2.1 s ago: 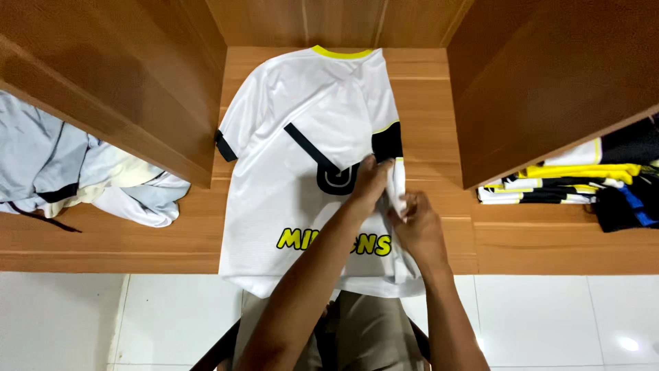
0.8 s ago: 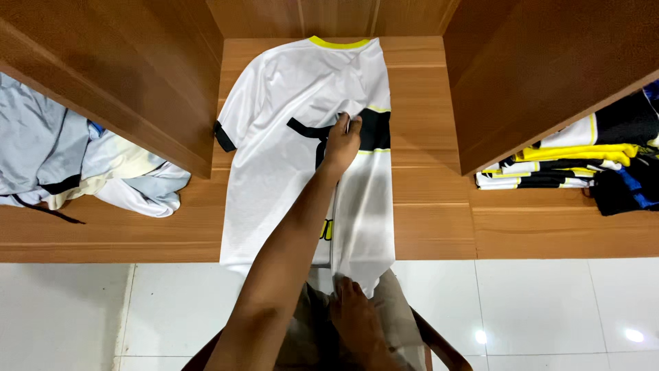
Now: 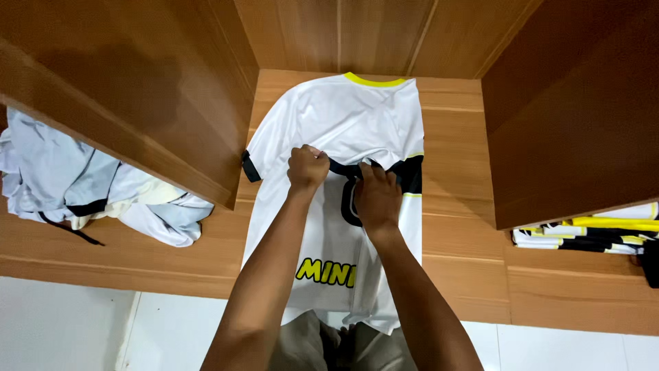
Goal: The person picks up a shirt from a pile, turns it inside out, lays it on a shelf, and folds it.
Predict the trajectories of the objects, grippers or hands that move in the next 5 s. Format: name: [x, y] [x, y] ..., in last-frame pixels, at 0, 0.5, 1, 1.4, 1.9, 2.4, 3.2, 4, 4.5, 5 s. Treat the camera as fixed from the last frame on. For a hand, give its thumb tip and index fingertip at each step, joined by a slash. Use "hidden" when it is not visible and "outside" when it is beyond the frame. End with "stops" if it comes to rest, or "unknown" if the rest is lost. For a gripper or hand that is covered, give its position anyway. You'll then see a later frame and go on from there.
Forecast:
white jersey with yellow collar and black band: [335, 194] [341, 193] [336, 187] [336, 185] [336, 189] [338, 195] [333, 213] [334, 214] [333, 222] [334, 212]
left hand: [321, 154]/[319, 155] [325, 91]/[319, 87] [363, 116]/[349, 109] [356, 111]/[348, 101] [376, 167]/[368, 161] [375, 259]/[358, 244] [363, 274]/[362, 282] [365, 267]/[353, 248] [358, 310]/[349, 286] [356, 344]/[341, 328]
right hand: [361, 182]/[362, 164] [339, 157]/[335, 148] [390, 155]/[396, 163] [395, 160]/[403, 153] [366, 136]/[376, 142] [365, 131]/[373, 136] [406, 311]/[409, 297] [397, 324]/[402, 330] [384, 356]/[403, 331] [395, 363]/[392, 358]

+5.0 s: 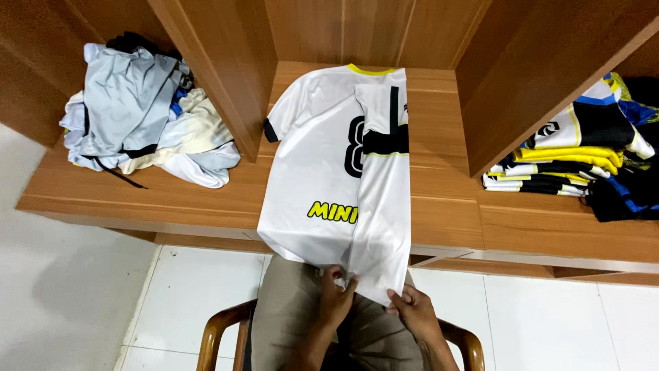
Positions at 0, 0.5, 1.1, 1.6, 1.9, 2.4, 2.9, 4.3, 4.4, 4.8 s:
white jersey with yellow collar and black band: [338, 167] [343, 175] [352, 187] [347, 179] [355, 181] [357, 175] [362, 178] stops
left hand: [356, 276]/[343, 268] [336, 244]/[330, 227] [325, 221]/[320, 214] [271, 193]/[270, 197] [272, 192]/[269, 192] [271, 191]/[267, 192] [274, 195]/[268, 193] [350, 168]/[349, 166] [350, 169]/[348, 168] [352, 171]/[350, 171]
right hand: [389, 291]/[387, 291] [394, 239]/[399, 228] [390, 231]/[397, 221] [285, 176]/[286, 171] [269, 164]/[273, 158] [362, 136]/[371, 140] [370, 137]/[372, 134] [356, 152]/[355, 146] [357, 150]/[357, 147] [394, 126]/[390, 124]

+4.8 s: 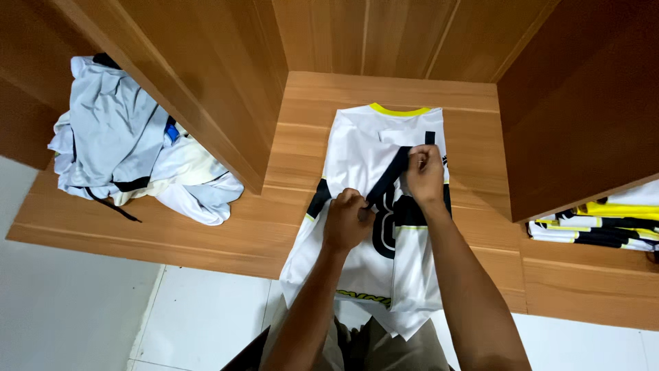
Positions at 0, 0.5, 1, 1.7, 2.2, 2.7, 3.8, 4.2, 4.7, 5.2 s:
white jersey with yellow collar and black band: [379, 213] [379, 213] [384, 210] [385, 211] [393, 211] [392, 210] [392, 209] [396, 212] [399, 210] [389, 217]
left hand: [367, 210]/[364, 210] [373, 210]/[373, 205] [378, 212]/[380, 197] [353, 122]/[346, 120] [356, 118]/[347, 118] [354, 119]/[346, 119] [421, 128]/[423, 124] [398, 135]/[388, 131] [397, 142]/[395, 133] [296, 323]/[286, 301]
right hand: [417, 155]/[413, 152] [401, 156]/[403, 150] [412, 157]/[430, 143] [427, 156]/[428, 148] [455, 151]/[465, 146] [424, 185]/[432, 196] [412, 183]/[445, 176] [401, 194]/[402, 188] [392, 196]/[395, 189] [390, 198]/[397, 213]

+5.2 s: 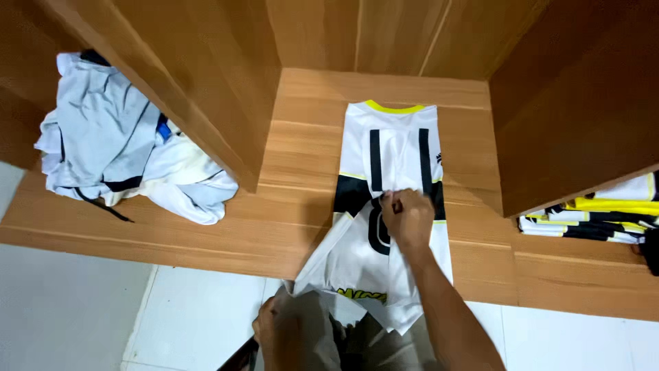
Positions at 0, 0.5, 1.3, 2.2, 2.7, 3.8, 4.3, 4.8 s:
white jersey with yellow collar and black band: [387, 209] [392, 210] [395, 216] [393, 213] [393, 209] [392, 208] [396, 208] [390, 223]
left hand: [295, 315]/[285, 294] [308, 301]/[303, 292] outside/[392, 365] [403, 134]/[399, 123] [408, 113]/[409, 116] [407, 122]/[411, 120] [370, 192]/[361, 171] [365, 240]/[359, 213]
right hand: [389, 190]/[395, 206] [369, 191]/[370, 203] [398, 187]/[404, 192] [387, 204]/[389, 200] [381, 202]/[384, 195] [402, 198]/[401, 185] [409, 205]/[410, 184] [405, 217]/[410, 198]

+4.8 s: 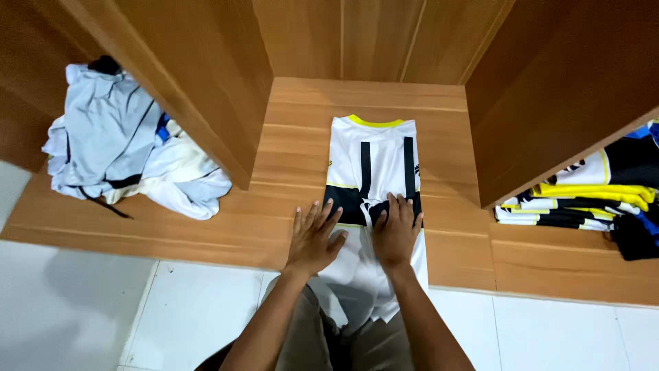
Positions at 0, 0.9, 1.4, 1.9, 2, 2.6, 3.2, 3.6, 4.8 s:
white jersey with yellow collar and black band: [371, 218] [355, 249] [355, 228] [358, 207] [359, 202] [361, 180] [362, 175] [357, 183] [358, 193]
left hand: [347, 234]/[341, 210] [332, 257]/[330, 236] [342, 233]/[338, 211] [346, 207]/[341, 187] [347, 203]/[342, 183] [349, 174]/[344, 156] [348, 166]/[345, 150] [355, 263]/[348, 251] [332, 288]/[327, 288]
right hand: [385, 213]/[390, 195] [378, 259]/[376, 246] [366, 239]/[367, 217] [369, 210]/[370, 191] [370, 205]/[371, 186] [372, 174]/[373, 158] [416, 168]/[420, 158] [418, 234]/[415, 230] [402, 251]/[395, 247]

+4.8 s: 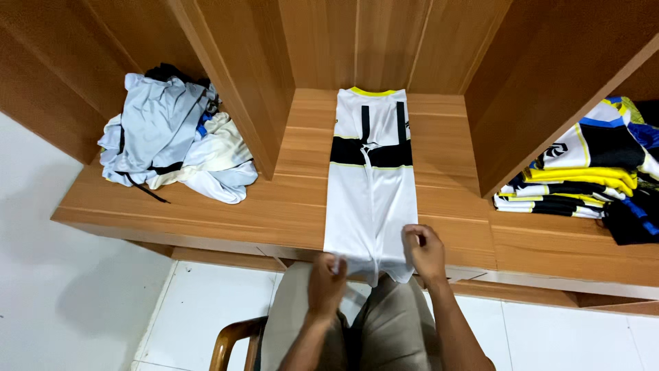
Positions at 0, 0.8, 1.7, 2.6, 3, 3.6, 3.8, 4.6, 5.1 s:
left hand: [348, 256]/[342, 263] [330, 244]/[330, 260] [333, 183]/[331, 183] [390, 121]/[386, 122] [386, 111]/[384, 117] [375, 133]/[372, 128] [374, 133]/[372, 124] [342, 192]/[342, 183] [333, 243]/[330, 231]
right hand: [411, 232]/[405, 229] [374, 235]/[381, 233] [376, 173]/[383, 169] [380, 173]/[382, 165] [380, 172]/[380, 167] [379, 169]/[380, 168] [380, 169]/[380, 168] [374, 176]/[376, 173] [419, 253]/[425, 243]

